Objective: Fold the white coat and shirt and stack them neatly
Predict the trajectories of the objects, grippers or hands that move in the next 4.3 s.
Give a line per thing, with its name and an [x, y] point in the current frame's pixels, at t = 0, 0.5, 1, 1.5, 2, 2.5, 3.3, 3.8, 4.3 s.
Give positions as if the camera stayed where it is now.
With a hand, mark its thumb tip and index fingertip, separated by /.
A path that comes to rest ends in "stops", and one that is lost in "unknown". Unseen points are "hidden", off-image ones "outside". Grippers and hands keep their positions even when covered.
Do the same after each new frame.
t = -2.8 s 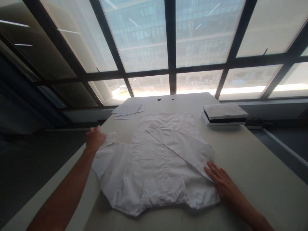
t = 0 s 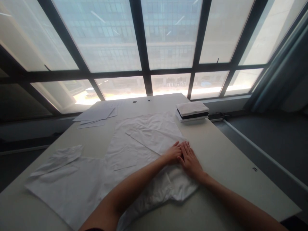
left hand: [186, 159]/[192, 150] [160, 135]/[160, 129] [135, 130]/[131, 131] [122, 126]/[119, 128] [119, 134]/[119, 133] [156, 152]/[159, 148] [198, 191]/[195, 187] [189, 157]/[187, 146] [198, 200]/[203, 179]
right hand: [176, 158]/[179, 146] [186, 156]/[189, 148] [185, 160]/[188, 149] [188, 172]/[185, 157] [195, 178]/[182, 165] [186, 142]/[182, 141] [186, 143]/[185, 143] [185, 136]/[181, 134] [181, 140]/[179, 135]

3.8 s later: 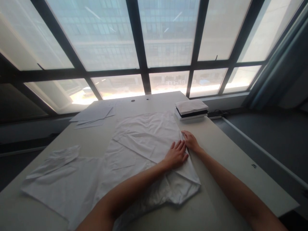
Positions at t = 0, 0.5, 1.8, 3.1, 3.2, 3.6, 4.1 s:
left hand: [189, 156]/[187, 144] [199, 198]/[203, 177] [140, 136]/[140, 130] [169, 161]/[172, 147] [168, 160]/[171, 147] [165, 153]/[167, 143] [153, 141]/[151, 133]
right hand: [185, 135]/[181, 132] [181, 138]/[179, 133] [183, 139]/[180, 135] [178, 152]/[179, 142] stops

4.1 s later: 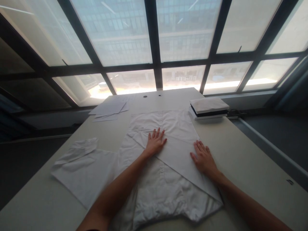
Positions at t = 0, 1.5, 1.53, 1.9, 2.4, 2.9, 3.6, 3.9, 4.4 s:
left hand: [166, 139]/[164, 130] [149, 132]/[145, 127] [149, 132]/[145, 127] [149, 132]/[145, 127] [153, 133]/[149, 127] [180, 160]/[184, 147] [177, 152]/[183, 145] [177, 152]/[183, 145] [174, 146]/[174, 137]
right hand: [192, 153]/[194, 143] [183, 163]/[182, 151] [183, 163]/[182, 150] [184, 160]/[184, 149] [190, 155]/[191, 145] [189, 156]/[190, 146] [190, 153]/[192, 142] [197, 148]/[202, 139] [191, 152]/[191, 143]

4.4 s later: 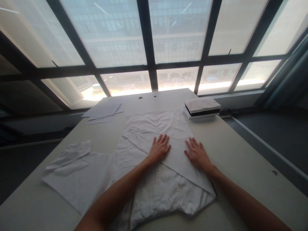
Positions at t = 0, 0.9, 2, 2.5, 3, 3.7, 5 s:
left hand: [170, 146]/[169, 137] [160, 139]/[160, 132] [144, 133]/[139, 128] stops
right hand: [186, 151]/[186, 141] [186, 151]/[186, 141] [186, 151]/[186, 142] [185, 154]/[183, 145] [164, 197]/[159, 185] [154, 207]/[151, 194] outside

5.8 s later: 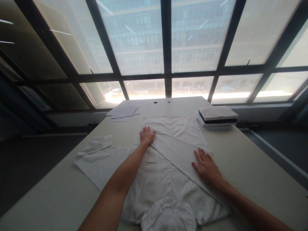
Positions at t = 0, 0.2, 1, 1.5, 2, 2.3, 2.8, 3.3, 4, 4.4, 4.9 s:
left hand: [154, 130]/[149, 127] [153, 130]/[148, 127] [152, 130]/[148, 127] [152, 130]/[151, 126] [167, 139]/[166, 132] [166, 138]/[164, 131] [157, 133]/[152, 129] [153, 134]/[152, 129] [159, 135]/[156, 129] [137, 135]/[135, 130] [108, 145]/[107, 147]
right hand: [194, 163]/[195, 151] [195, 163]/[199, 151] [199, 151]/[202, 142] [203, 149]/[204, 141] unknown

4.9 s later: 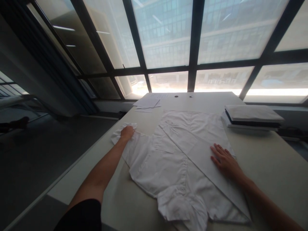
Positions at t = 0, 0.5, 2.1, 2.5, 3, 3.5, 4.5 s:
left hand: [134, 130]/[133, 131] [153, 111]/[152, 115] [149, 145]/[153, 143] [156, 155]/[157, 145] [153, 142]/[154, 137] [153, 137]/[152, 139] [151, 138]/[150, 138]
right hand: [212, 156]/[211, 148] [207, 151]/[204, 143] [221, 125]/[222, 124] [222, 126]/[222, 126] [221, 134]/[223, 132] [220, 129]/[221, 129] [215, 130]/[217, 130]

